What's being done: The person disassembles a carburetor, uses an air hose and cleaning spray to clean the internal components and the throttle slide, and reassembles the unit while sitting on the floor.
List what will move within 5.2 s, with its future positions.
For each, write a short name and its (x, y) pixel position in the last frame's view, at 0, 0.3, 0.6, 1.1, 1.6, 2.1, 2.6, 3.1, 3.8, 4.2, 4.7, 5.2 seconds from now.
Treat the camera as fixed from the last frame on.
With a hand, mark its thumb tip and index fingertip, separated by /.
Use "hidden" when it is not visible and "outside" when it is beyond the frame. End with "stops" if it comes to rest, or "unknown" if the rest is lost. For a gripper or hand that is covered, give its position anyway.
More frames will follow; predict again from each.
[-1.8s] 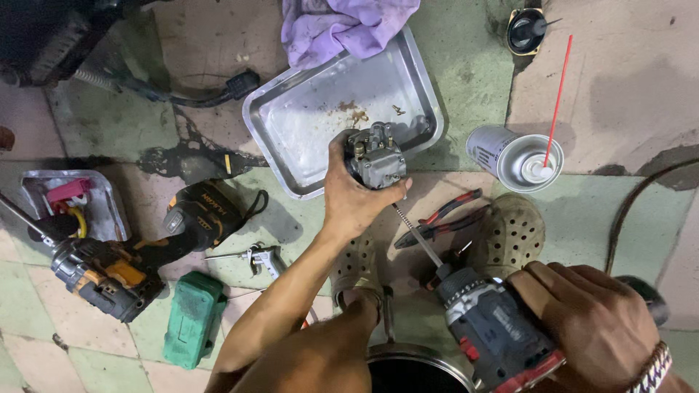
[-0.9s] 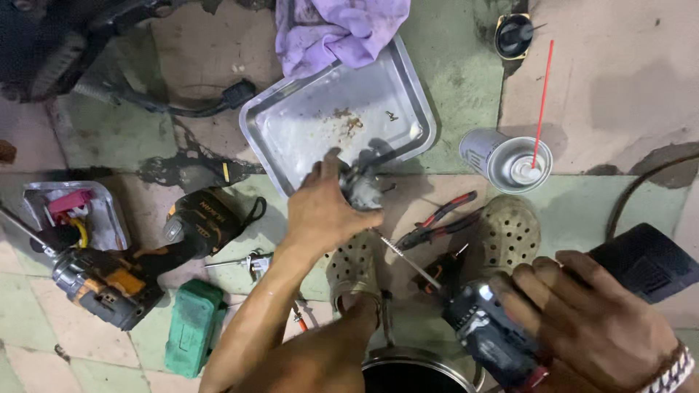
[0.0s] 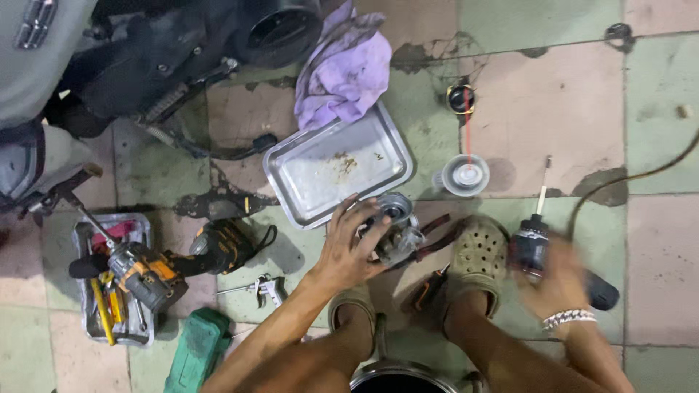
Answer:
gray metal carburetor body: (394, 227) (520, 231) (496, 252) (434, 224) (390, 216) (370, 186) stops
spray can with red straw: (463, 176) (463, 176) (463, 176) (463, 176) (463, 176) (463, 176) (463, 176) (463, 176) (463, 176) (463, 176) (505, 186) (425, 251)
brass carburetor cap: (460, 100) (460, 100) (460, 100) (451, 103) (394, 179) (402, 200) (409, 211) (409, 212) (405, 211) (387, 209) (347, 181) (349, 178)
black throttle slide with needle: (461, 96) (461, 96) (461, 96) (435, 101) (382, 176) (386, 191) (381, 187) (366, 170) (344, 70) stops
left hand: (394, 259)/(387, 221) (438, 283)/(462, 243) (453, 121)/(446, 104) (435, 106)/(420, 96) (381, 180)/(380, 164) (379, 191)/(378, 182) (369, 187)/(373, 184) (352, 175)/(358, 163) (391, 219)/(387, 190) (384, 220)/(371, 184) (347, 191)/(332, 163) (349, 188)/(337, 158)
right hand: (512, 275)/(540, 233) (506, 231)/(466, 217) (510, 265)/(475, 258) (420, 247)/(427, 222) (403, 237)/(398, 219) (388, 220)/(423, 186) (401, 221)/(410, 181) (411, 220)/(414, 187) (405, 221)/(411, 192) (399, 232)/(410, 200) (489, 173)/(567, 159) (404, 239)/(412, 189)

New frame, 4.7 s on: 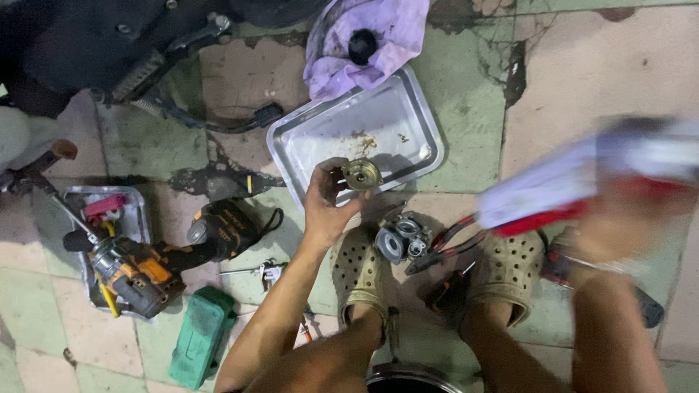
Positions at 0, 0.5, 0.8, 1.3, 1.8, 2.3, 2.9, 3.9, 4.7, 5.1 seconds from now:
spray can with red straw: (557, 188) (460, 275) (455, 270) (456, 265) (456, 265) (453, 263) (451, 260) (450, 266) (521, 171) (426, 205)
brass carburetor cap: (362, 175) (365, 171) (365, 170) (368, 173) (370, 173) (373, 176) (378, 179) (371, 180) (345, 158) (244, 239)
left hand: (364, 197)/(345, 162) (365, 192)/(350, 158) (364, 190)/(349, 156) (365, 195)/(352, 159) (368, 194)/(353, 159) (371, 197)/(357, 160) (375, 200)/(360, 163) (367, 201)/(355, 165) (332, 183)/(344, 152) (255, 249)/(242, 223)
right hand: (545, 180)/(651, 162) (438, 268)/(449, 207) (429, 265)/(439, 203) (431, 255)/(443, 195) (431, 252)/(445, 193) (429, 250)/(446, 192) (426, 248)/(438, 189) (427, 257)/(438, 199) (492, 192)/(556, 160) (394, 262)/(398, 204)

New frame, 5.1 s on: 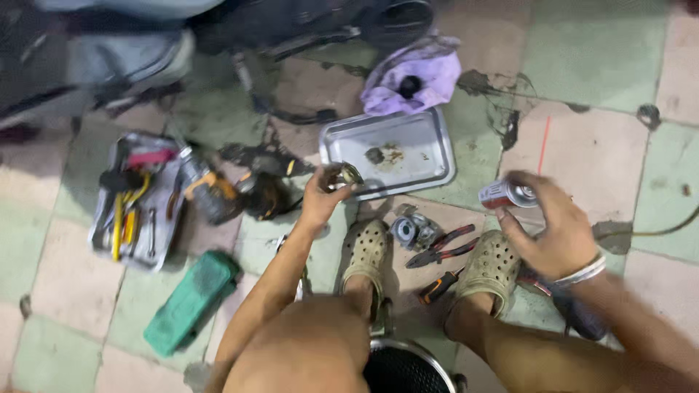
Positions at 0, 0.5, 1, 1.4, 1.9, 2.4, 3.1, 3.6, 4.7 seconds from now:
spray can with red straw: (509, 195) (503, 199) (503, 199) (503, 199) (503, 199) (503, 199) (503, 199) (503, 199) (561, 174)
brass carburetor cap: (344, 177) (271, 241) (225, 251) (221, 238) (227, 233) (232, 233) (243, 234) (258, 241) (324, 231)
air blow gun with orange hose: (282, 245) (282, 245) (307, 233) (291, 231) (284, 236) (280, 238) (329, 229) (305, 238) (305, 238)
left hand: (354, 187)/(344, 164) (263, 252)/(267, 232) (206, 257)/(220, 242) (204, 234)/(223, 239) (213, 226)/(227, 229) (222, 227)/(234, 227) (223, 235)/(243, 226) (236, 244)/(256, 237) (303, 232)/(316, 226)
right hand: (506, 211)/(532, 164) (327, 260)/(335, 235) (291, 245)/(294, 240) (276, 233)/(277, 243) (265, 236)/(279, 253) (263, 240)/(282, 255) (322, 224)/(321, 231) (359, 217)/(382, 198) (570, 165)/(584, 158)

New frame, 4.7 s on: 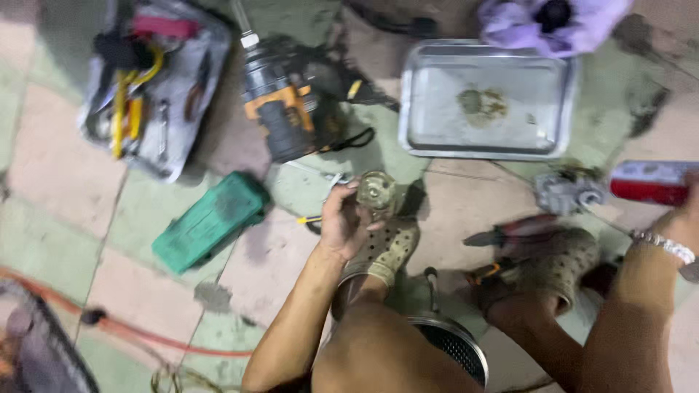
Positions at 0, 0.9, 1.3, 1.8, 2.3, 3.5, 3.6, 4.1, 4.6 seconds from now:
spray can with red straw: (653, 182) (306, 258) (309, 256) (313, 255) (331, 246) (415, 205) stops
brass carburetor cap: (376, 191) (291, 186) (287, 187) (283, 188) (284, 186) (289, 194) (288, 191) (259, 189) (233, 176)
air blow gun with orange hose: (342, 182) (342, 182) (342, 182) (342, 182) (342, 182) (351, 198) (352, 197) (341, 221) (313, 213)
left hand: (349, 186)/(367, 182) (271, 194)/(283, 177) (267, 195)/(280, 178) (264, 195)/(278, 178) (264, 195)/(278, 181) (269, 199)/(288, 182) (266, 198)/(286, 181) (234, 196)/(249, 182) (216, 178)/(227, 173)
right hand: (666, 173)/(684, 170) (312, 260)/(304, 212) (310, 261)/(303, 210) (308, 260)/(300, 212) (320, 256)/(311, 210) (345, 223)/(368, 216) (345, 222)/(362, 215) (330, 223)/(322, 223) (292, 212)/(301, 218)

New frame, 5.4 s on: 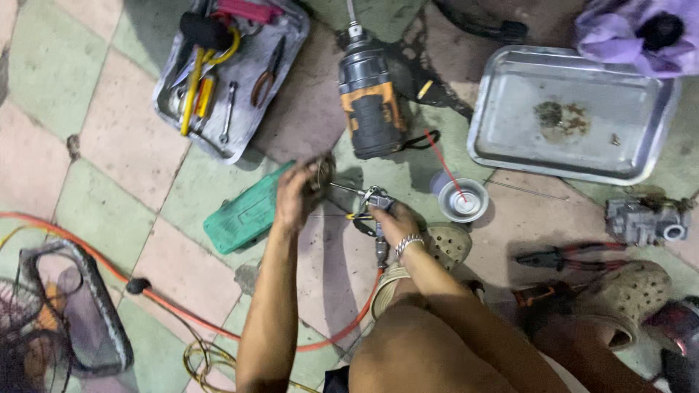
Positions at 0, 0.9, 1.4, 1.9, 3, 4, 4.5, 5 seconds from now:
spray can with red straw: (459, 196) (459, 196) (459, 196) hidden (490, 200) (450, 260) (447, 257) (446, 255)
brass carburetor cap: (322, 172) (678, 143) (658, 146) (638, 151) stops
black throttle slide with needle: (661, 31) (661, 31) (661, 31) (646, 32) (433, 204) (371, 183) stops
air blow gun with orange hose: (378, 203) (393, 211) stops
left hand: (311, 169)/(319, 159) outside/(682, 111) (660, 170)/(671, 130) (680, 33)/(672, 5) (438, 226)/(423, 206) (367, 202)/(356, 187) (369, 204)/(357, 188) (368, 206)/(362, 190)
right hand: (372, 207)/(377, 203) (552, 306)/(550, 279) (555, 279)/(557, 257) (556, 274)/(554, 256) (469, 216)/(509, 178) (427, 276)/(431, 227) (423, 272)/(431, 220) (425, 272)/(427, 220)

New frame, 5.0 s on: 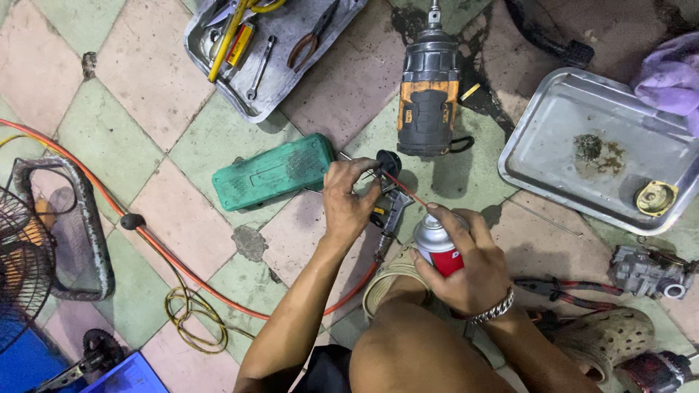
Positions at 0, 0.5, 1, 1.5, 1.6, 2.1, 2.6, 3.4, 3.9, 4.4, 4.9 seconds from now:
spray can with red straw: (442, 247) (442, 242) (439, 246) (443, 246) (443, 247) (450, 242) (446, 247) (450, 249) (524, 232) (543, 256) (543, 256)
black throttle slide with needle: (387, 165) (385, 166) (390, 166) (389, 158) (389, 158) (389, 159) (389, 156) (395, 158) (392, 172) (374, 166) (364, 155)
air blow gun with orange hose: (398, 202) (398, 202) (398, 202) (398, 202) (398, 202) (398, 202) (398, 202) (398, 202) (398, 202) (398, 202) (417, 203)
left hand: (377, 182)/(375, 163) (378, 183)/(376, 164) (371, 171)/(381, 171) (374, 165)/(382, 172) (375, 163)/(385, 172) (375, 168)/(381, 169) (374, 168)/(384, 166) (385, 169)/(390, 168) (380, 185)/(379, 167) (366, 172)/(360, 168) (355, 165)/(364, 161)
right hand: (417, 257)/(433, 203) (417, 251)/(436, 200) (414, 256)/(428, 206) (417, 256)/(429, 207) (417, 254)/(428, 207) (426, 252)/(445, 199) (421, 259)/(433, 205) (426, 262)/(439, 211) (496, 230)/(559, 213) (456, 280)/(479, 256) (408, 217)/(415, 212)

